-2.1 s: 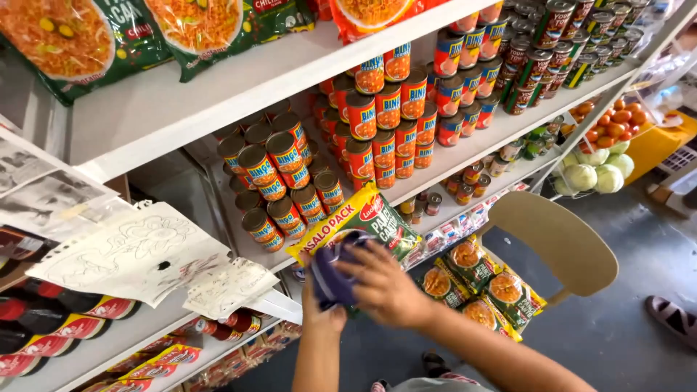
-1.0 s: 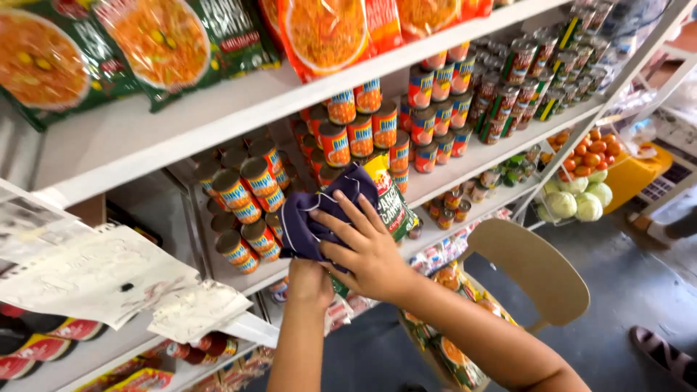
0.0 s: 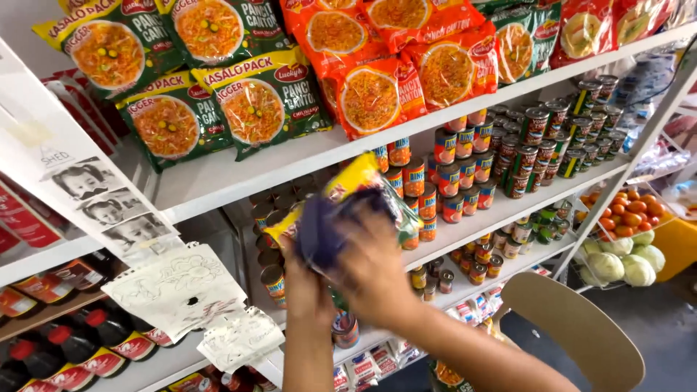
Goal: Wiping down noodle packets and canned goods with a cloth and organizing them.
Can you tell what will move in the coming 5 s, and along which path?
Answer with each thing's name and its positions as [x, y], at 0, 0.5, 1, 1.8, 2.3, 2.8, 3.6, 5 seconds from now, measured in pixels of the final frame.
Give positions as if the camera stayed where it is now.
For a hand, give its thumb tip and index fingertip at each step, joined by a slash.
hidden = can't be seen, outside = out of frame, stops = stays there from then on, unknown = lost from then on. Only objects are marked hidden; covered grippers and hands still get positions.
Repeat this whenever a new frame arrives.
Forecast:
dark purple cloth with white stripes: [329, 229] [331, 253] [428, 215] [367, 218] [367, 200] [323, 281] [316, 96] [173, 91]
green and yellow noodle packet: [348, 218] [354, 233] [369, 226] [356, 282] [345, 263] [335, 241] [227, 130] [161, 131]
left hand: [276, 242]/[310, 229] [287, 251]/[319, 234] [319, 249]/[307, 242] [314, 276]/[340, 260] [290, 270]/[318, 254] [300, 278]/[347, 252] [176, 152]/[152, 120] [131, 131]/[127, 116]
right hand: [325, 269]/[339, 255] [335, 287]/[337, 275] [396, 243]/[422, 211] [363, 252]/[371, 230] [368, 228]/[376, 210] [334, 330]/[333, 297] [296, 142]/[312, 97] [210, 110]/[186, 82]

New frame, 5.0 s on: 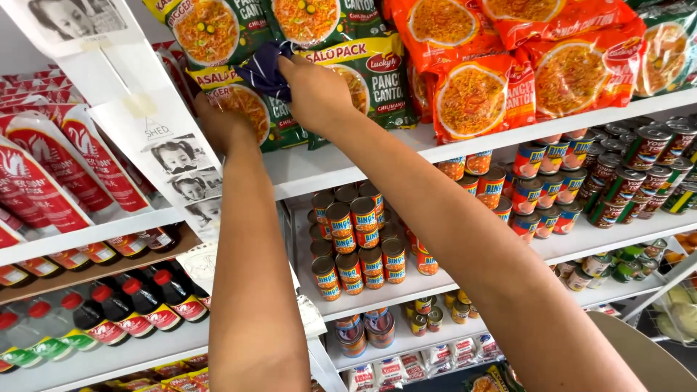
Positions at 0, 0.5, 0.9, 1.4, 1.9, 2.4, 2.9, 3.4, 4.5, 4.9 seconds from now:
dark purple cloth with white stripes: [267, 70] [285, 89] [456, 270] outside outside outside [516, 319] [407, 288] [416, 274] [427, 239]
green and yellow noodle packet: [248, 109] [250, 112] hidden hidden hidden hidden [252, 124] stops
green and yellow noodle packet: outside outside outside outside outside outside [478, 341] [387, 295] [387, 308] [393, 289]
left hand: [219, 106]/[217, 90] [228, 98]/[187, 78] [375, 197]/[375, 197] outside/[501, 388] outside outside [469, 329]/[462, 327] [361, 309]/[389, 301] [370, 303]/[382, 302] [371, 285]/[381, 276]
right hand: [299, 93]/[280, 62] [308, 116]/[307, 87] unknown

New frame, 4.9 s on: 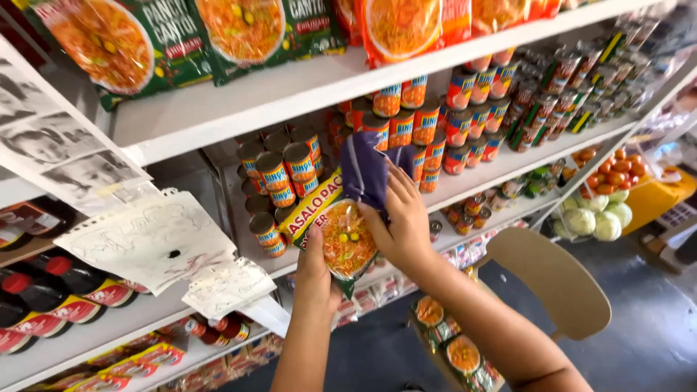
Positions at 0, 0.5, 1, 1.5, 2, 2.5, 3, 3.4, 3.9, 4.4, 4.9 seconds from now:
dark purple cloth with white stripes: [370, 169] [322, 192] [360, 143] [322, 217] [320, 215] [407, 174] [373, 151] [350, 168] [352, 168] [328, 215] [335, 252]
green and yellow noodle packet: [340, 229] [347, 162] [332, 226] [355, 196] [320, 186] [344, 186] [347, 211] [340, 228] [322, 214] [339, 203] [330, 195]
left hand: [316, 227]/[326, 217] [293, 189]/[321, 183] [291, 223]/[317, 209] [292, 215]/[322, 209] [284, 209]/[308, 201] [317, 214]/[270, 202] [321, 237]/[327, 210] [305, 233]/[320, 218] [277, 230]/[292, 212] [278, 230]/[303, 206] [272, 237]/[317, 221]
right hand: [355, 203]/[363, 179] [321, 243]/[319, 219] [349, 179]/[355, 146] [316, 260]/[311, 238] [319, 257]/[319, 233] [374, 198]/[394, 187] [379, 195]/[377, 156] [342, 203]/[354, 175] [344, 206]/[353, 177] [353, 248]/[338, 227] [361, 284]/[350, 260]

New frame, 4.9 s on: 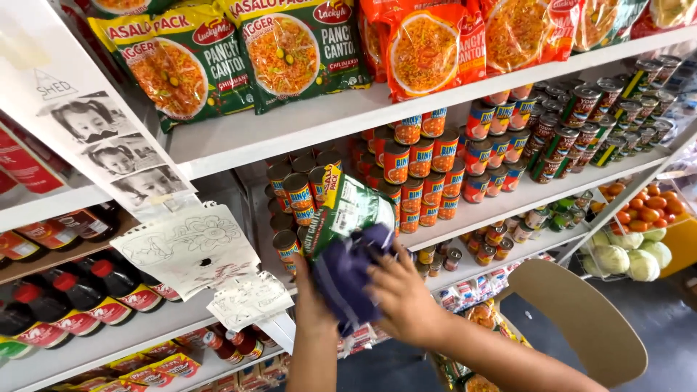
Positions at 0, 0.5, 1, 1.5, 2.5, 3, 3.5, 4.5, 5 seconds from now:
dark purple cloth with white stripes: [351, 278] [368, 239] [422, 82] [355, 15] [324, 50] [381, 152] [525, 305] [503, 368] [493, 284]
green and yellow noodle packet: [348, 223] [324, 202] [327, 91] [272, 54] [283, 59] hidden hidden hidden hidden
green and yellow noodle packet: [448, 344] [448, 344] [448, 344] [448, 344] [448, 344] [448, 344] [448, 344] [431, 324] [446, 269]
left hand: [293, 261]/[335, 247] [265, 282]/[309, 189] [252, 109]/[240, 92] [245, 62]/[221, 51] [262, 91]/[239, 82] [298, 145]/[282, 135] [462, 319]/[463, 303] [441, 321]/[424, 317] [448, 282]/[436, 268]
right hand: [374, 310]/[365, 286] [348, 303]/[345, 237] [373, 111]/[390, 86] [341, 51]/[358, 27] [334, 87]/[342, 73] [424, 156]/[431, 145] [521, 301]/[530, 300] [500, 355]/[509, 360] [478, 280]/[478, 269]

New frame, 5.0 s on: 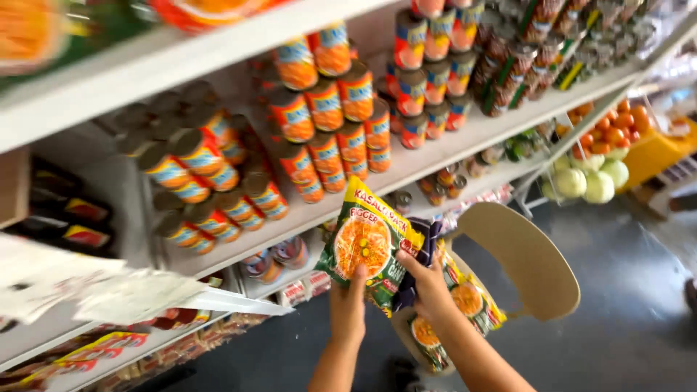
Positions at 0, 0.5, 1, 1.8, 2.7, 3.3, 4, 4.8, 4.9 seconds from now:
dark purple cloth with white stripes: [419, 259] [308, 191] [70, 277] [134, 206] [148, 308] [139, 324] [150, 312] [188, 271] [180, 247]
green and yellow noodle packet: [372, 244] [221, 275] [132, 235] [129, 308] [193, 268] [202, 255] [219, 258] [254, 278] [229, 281]
left hand: [361, 272]/[354, 251] [124, 352]/[157, 257] [60, 293]/[122, 257] [35, 313]/[121, 258] [87, 321]/[173, 257] [95, 307]/[176, 248] [103, 316]/[190, 256] [194, 272]/[232, 268] [173, 280]/[221, 244]
right hand: [402, 258]/[405, 242] [283, 231]/[284, 190] [79, 343]/[56, 285] [139, 265]/[145, 206] [166, 374]/[128, 341] [158, 385]/[122, 349] [138, 385]/[150, 346] [197, 328]/[216, 312] [190, 315]/[182, 277]

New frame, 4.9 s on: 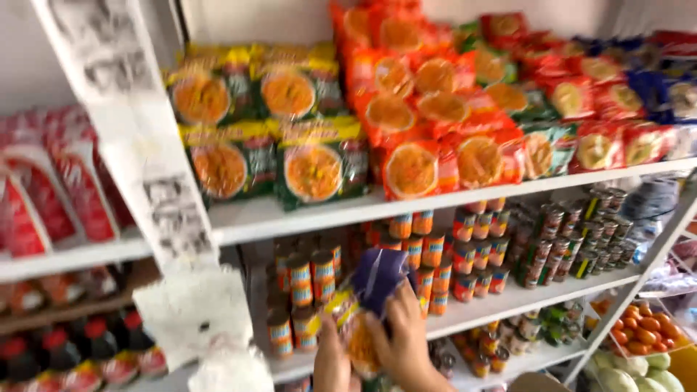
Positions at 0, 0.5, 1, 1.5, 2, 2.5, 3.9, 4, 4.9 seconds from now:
dark purple cloth with white stripes: [379, 277] [371, 272] [318, 316] [357, 250] [319, 286] [381, 269] [364, 288] [345, 330] [363, 324]
green and yellow noodle packet: [357, 332] [344, 326] [340, 287] [333, 314] [359, 284] [333, 299] [348, 331] [372, 305] [370, 301]
left hand: [320, 322]/[348, 310] [300, 317]/[333, 302] [283, 302]/[318, 288] [291, 302]/[328, 291] [280, 302]/[314, 288] [284, 286]/[314, 276] [324, 329]/[338, 317] [324, 333]/[336, 320] [337, 342]/[345, 332]
right hand: [369, 320]/[375, 293] [366, 305]/[364, 285] [324, 354]/[320, 332] [350, 275]/[356, 261] [316, 326]/[317, 297] [365, 301]/[376, 268] [344, 333]/[354, 290] [329, 379]/[331, 339] [351, 367]/[350, 335]

